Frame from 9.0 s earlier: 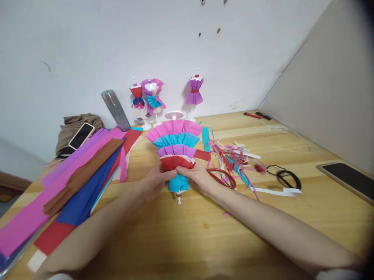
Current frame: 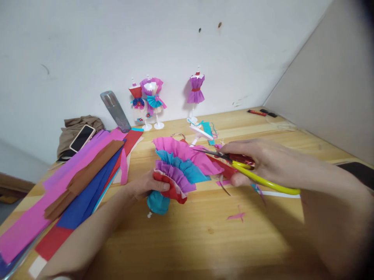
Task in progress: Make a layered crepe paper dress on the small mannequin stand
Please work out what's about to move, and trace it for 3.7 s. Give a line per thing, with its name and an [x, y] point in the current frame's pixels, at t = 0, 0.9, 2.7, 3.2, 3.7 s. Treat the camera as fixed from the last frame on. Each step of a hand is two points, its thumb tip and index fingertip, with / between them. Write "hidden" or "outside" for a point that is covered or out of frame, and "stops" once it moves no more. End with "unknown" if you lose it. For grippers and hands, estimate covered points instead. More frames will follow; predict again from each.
small mannequin with layered crepe paper dress: [174, 176] [175, 179] [166, 160] [151, 155] [149, 153]
scissors with red and yellow handles: [235, 163] hidden [253, 177] [225, 182] [211, 185]
left hand: [170, 188]/[178, 194] [167, 190]/[176, 197] [171, 173]/[172, 173] [140, 151]/[148, 143] [136, 148]/[146, 142]

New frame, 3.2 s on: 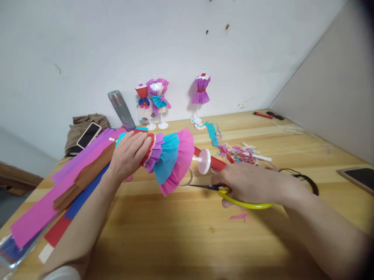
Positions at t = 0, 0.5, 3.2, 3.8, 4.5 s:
small mannequin with layered crepe paper dress: [155, 153] [154, 151] [169, 135] stops
scissors with red and yellow handles: [227, 183] [214, 185] [211, 186] stops
left hand: [145, 149]/[153, 141] [142, 146]/[152, 140] [160, 149]/[157, 144] [159, 153]/[157, 142] [148, 143]/[149, 139]

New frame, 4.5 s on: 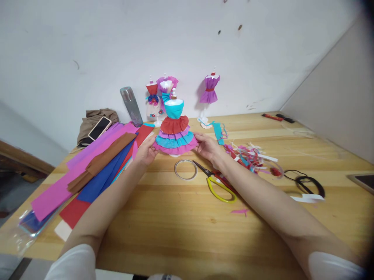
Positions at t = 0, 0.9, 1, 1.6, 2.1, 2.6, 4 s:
red crepe paper strip: [219, 160] [219, 160] [219, 160] [219, 160] [219, 160] [219, 160] [226, 151]
left hand: [155, 138]/[157, 133] [160, 139]/[160, 133] [160, 139]/[160, 134] [160, 138]/[161, 132] [163, 141]/[161, 139] [153, 137]/[156, 135] [198, 193]/[191, 190]
right hand: [192, 135]/[192, 132] [189, 139]/[190, 134] [188, 139]/[190, 134] [188, 141]/[189, 128] [186, 141]/[187, 132] [195, 141]/[196, 141] [220, 143]/[222, 146]

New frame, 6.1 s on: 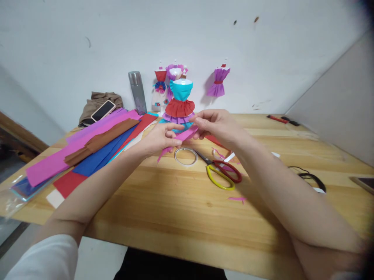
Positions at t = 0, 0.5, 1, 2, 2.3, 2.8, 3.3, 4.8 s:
narrow pink crepe paper strip: [178, 139] [182, 142] [184, 142] [182, 134] [183, 135] [182, 151] [187, 160] [187, 153]
left hand: [182, 145]/[186, 129] [181, 145]/[178, 143] [178, 144]/[175, 144] [178, 132]/[176, 127] [178, 132]/[176, 131] [193, 151]/[185, 155] [194, 165]/[186, 169] [193, 154]/[185, 163]
right hand: [183, 124]/[190, 126] [190, 137]/[200, 137] [195, 146]/[202, 145] [196, 129]/[195, 126] [204, 126]/[198, 128] [187, 142]/[194, 146] [192, 159]/[198, 163] [184, 133]/[195, 140]

